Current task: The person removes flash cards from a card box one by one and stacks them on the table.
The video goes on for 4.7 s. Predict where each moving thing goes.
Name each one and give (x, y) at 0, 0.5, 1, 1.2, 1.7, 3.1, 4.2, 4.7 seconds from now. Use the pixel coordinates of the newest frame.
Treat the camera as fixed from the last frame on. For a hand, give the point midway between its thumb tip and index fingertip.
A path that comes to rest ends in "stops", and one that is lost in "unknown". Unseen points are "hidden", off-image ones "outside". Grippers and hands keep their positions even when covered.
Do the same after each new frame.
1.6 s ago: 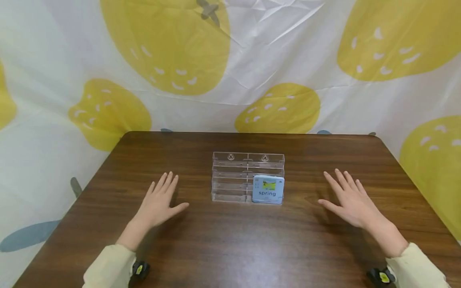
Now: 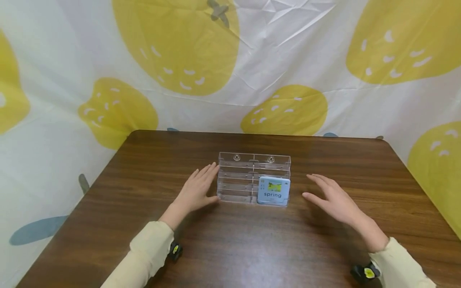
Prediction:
blue "spring" flash card: (274, 191) (274, 191) (274, 191) (274, 192) (274, 191) (288, 192) (330, 225) (335, 228)
right hand: (304, 182) (294, 181) (286, 180) (284, 182) (282, 181) (297, 178) (331, 205) (335, 209)

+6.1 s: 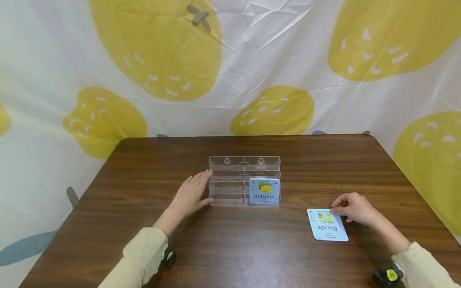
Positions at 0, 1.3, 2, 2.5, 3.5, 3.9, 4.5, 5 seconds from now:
right hand: (328, 207) (311, 184) (285, 179) (279, 181) (274, 180) (274, 181) (276, 177) (277, 174)

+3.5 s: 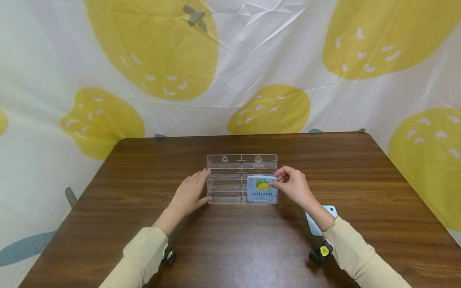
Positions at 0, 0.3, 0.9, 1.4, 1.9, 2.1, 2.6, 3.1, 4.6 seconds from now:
blue "autumn" flash card: (262, 190) (262, 190) (262, 189) (262, 186) (268, 176) (269, 176) (278, 183) (293, 193) (327, 217)
right hand: (272, 178) (271, 179) (273, 175) (274, 172) (280, 164) (282, 164) (289, 168) (301, 176) (329, 196)

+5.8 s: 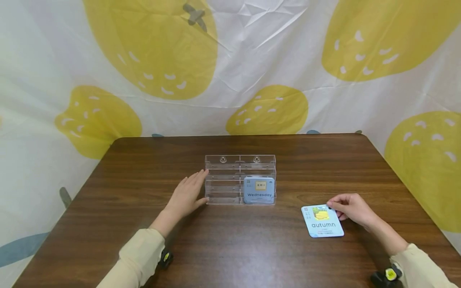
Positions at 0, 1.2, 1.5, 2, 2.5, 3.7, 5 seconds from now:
right hand: (324, 202) (326, 205) (329, 201) (327, 191) (316, 176) (285, 167) (268, 180)

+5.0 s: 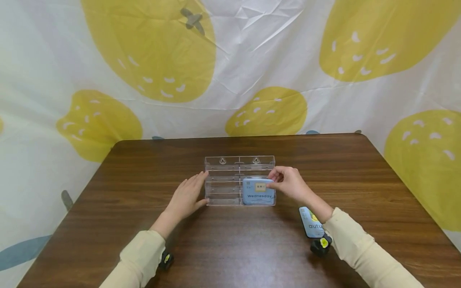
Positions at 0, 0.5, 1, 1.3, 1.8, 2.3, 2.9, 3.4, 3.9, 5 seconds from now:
blue "Wednesday" flash card: (259, 192) (259, 190) (262, 182) (267, 181) (279, 188) (292, 200) (310, 211) (320, 219) (323, 222) (320, 223)
right hand: (268, 180) (270, 177) (274, 170) (277, 169) (287, 173) (299, 182) (316, 192) (321, 199) (324, 203) (326, 202)

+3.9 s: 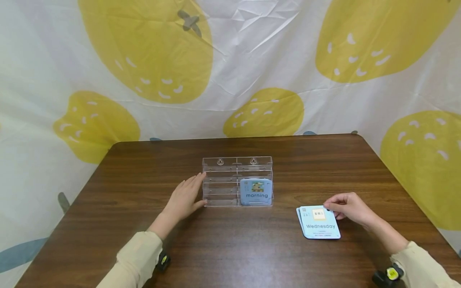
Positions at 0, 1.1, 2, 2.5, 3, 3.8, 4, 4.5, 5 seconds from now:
right hand: (321, 203) (323, 202) (320, 197) (315, 185) (305, 176) (279, 178) (276, 180) (273, 181) (273, 182)

